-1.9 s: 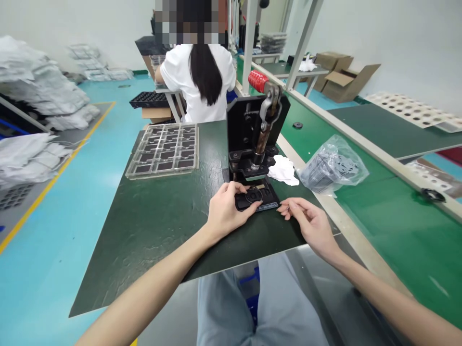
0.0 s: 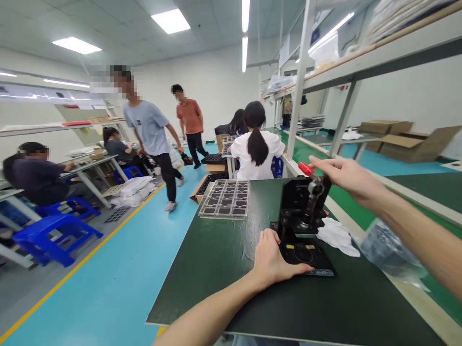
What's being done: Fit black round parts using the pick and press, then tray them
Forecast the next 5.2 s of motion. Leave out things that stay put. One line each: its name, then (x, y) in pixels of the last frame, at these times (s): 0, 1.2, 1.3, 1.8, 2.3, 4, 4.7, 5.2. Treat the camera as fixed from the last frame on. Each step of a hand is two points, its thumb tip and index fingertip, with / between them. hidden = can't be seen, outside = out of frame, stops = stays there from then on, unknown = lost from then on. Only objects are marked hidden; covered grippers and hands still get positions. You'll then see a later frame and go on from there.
black round part: (303, 255) (303, 255) (303, 255) hidden hidden hidden (300, 289) (224, 203)
black round part: hidden outside outside outside (397, 303) outside outside outside
left hand: (310, 270)/(278, 244) (315, 259)/(293, 248) (319, 263)/(300, 257) (314, 263)/(311, 269) (319, 300)/(320, 303) (318, 286)/(312, 294) (304, 276)/(301, 274) (228, 203)/(227, 202)
right hand: (310, 153)/(318, 170) outside outside outside (414, 324)/(410, 285) outside outside/(453, 294) (456, 256)/outside

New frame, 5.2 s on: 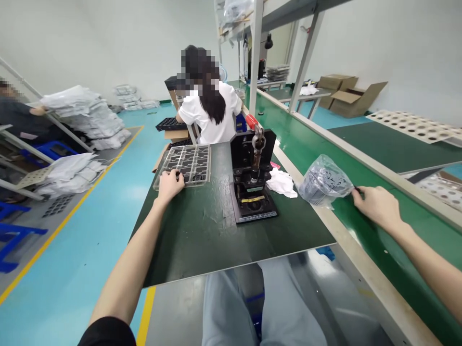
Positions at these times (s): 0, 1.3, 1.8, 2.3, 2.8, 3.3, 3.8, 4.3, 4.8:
black round part: (359, 192) (260, 239) stops
left hand: (180, 175)/(180, 173) (255, 239)/(264, 229) (266, 250)/(262, 230) (268, 253)/(260, 226) (268, 251)/(258, 220) (268, 252)/(256, 226) (267, 250)/(254, 232) stops
right hand: (348, 186)/(356, 198) (255, 196)/(250, 197) (251, 198)/(248, 196) (253, 198)/(255, 201) (263, 226)/(266, 234) (261, 228)/(265, 236) (269, 216)/(271, 222) (260, 224)/(259, 219) (257, 226)/(258, 231)

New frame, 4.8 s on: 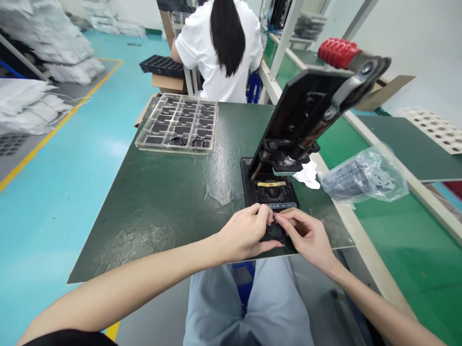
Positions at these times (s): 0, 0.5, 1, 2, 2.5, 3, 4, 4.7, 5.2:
red-handled press lever: (338, 53) (338, 53) (338, 53) (338, 53) (333, 57) (417, 119) (336, 44) stops
black round part: (276, 232) (274, 231) (273, 231) (275, 191) (275, 191) (275, 191) (275, 191) (276, 189) (273, 186)
left hand: (282, 248)/(270, 225) (281, 248)/(269, 226) (280, 245)/(268, 222) (274, 201)/(263, 185) (264, 205)/(248, 185) (264, 204)/(247, 187) (262, 203)/(251, 194) (279, 195)/(275, 194) (279, 195)/(271, 193)
right hand: (278, 219)/(275, 224) (277, 221)/(275, 229) (281, 218)/(279, 226) (328, 192)/(318, 189) outside/(336, 72) (363, 133)/(373, 112) (457, 62)/(418, 68) (411, 176)/(368, 178) (405, 185)/(382, 189)

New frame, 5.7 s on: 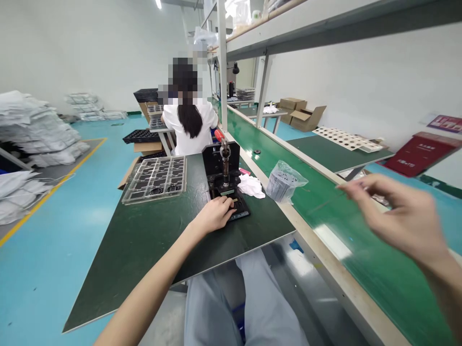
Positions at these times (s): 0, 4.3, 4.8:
left hand: (232, 210)/(230, 210) (172, 208)/(173, 208) (186, 214)/(186, 214)

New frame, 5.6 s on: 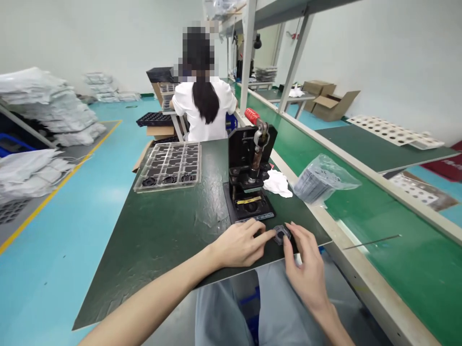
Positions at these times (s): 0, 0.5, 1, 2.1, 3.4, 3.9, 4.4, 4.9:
black round part: (282, 235) (273, 240) (270, 244) stops
thin metal pick: (373, 242) (375, 240) (390, 242) (267, 193) (285, 222) (276, 218) (279, 214) (275, 217)
left hand: (263, 245)/(274, 234) (271, 247)/(269, 242) (270, 252)/(270, 243) (270, 255)/(266, 236) stops
right hand: (289, 241)/(286, 226) (357, 247)/(362, 238) (356, 233)/(350, 229) (255, 197)/(254, 200) (273, 227)/(273, 234) (268, 227)/(272, 236) (297, 214)/(282, 203) (286, 222)/(270, 214)

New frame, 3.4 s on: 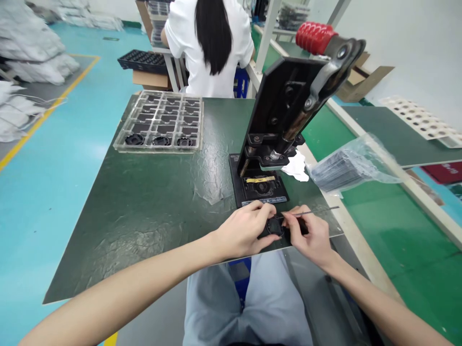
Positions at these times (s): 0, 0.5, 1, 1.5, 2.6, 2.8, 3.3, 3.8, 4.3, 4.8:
red-handled press lever: (315, 38) (315, 38) (315, 38) (315, 38) (315, 38) (315, 38) (315, 38) (315, 38) (315, 38) outside
black round part: (274, 226) (274, 226) (275, 226) (276, 227) (274, 226) (274, 227) (274, 211) (261, 185) stops
thin metal pick: (310, 211) (297, 205) (308, 202) (303, 207) (293, 207) (292, 210) (344, 196) (326, 215) (376, 130) outside
left hand: (277, 239)/(274, 219) (278, 239)/(273, 219) (278, 240)/(273, 218) (279, 241)/(273, 219) (277, 238)/(274, 219) (276, 238)/(274, 216) (281, 231)/(272, 204) (265, 193)/(254, 175) (259, 199)/(241, 176) (260, 202)/(237, 166)
right hand: (288, 213)/(285, 221) (281, 213)/(284, 223) (326, 204)/(317, 190) (308, 212)/(297, 202) (279, 216)/(282, 222) (278, 216)/(281, 223) (315, 191)/(306, 191) (315, 195)/(296, 201) (438, 121)/(352, 131) outside

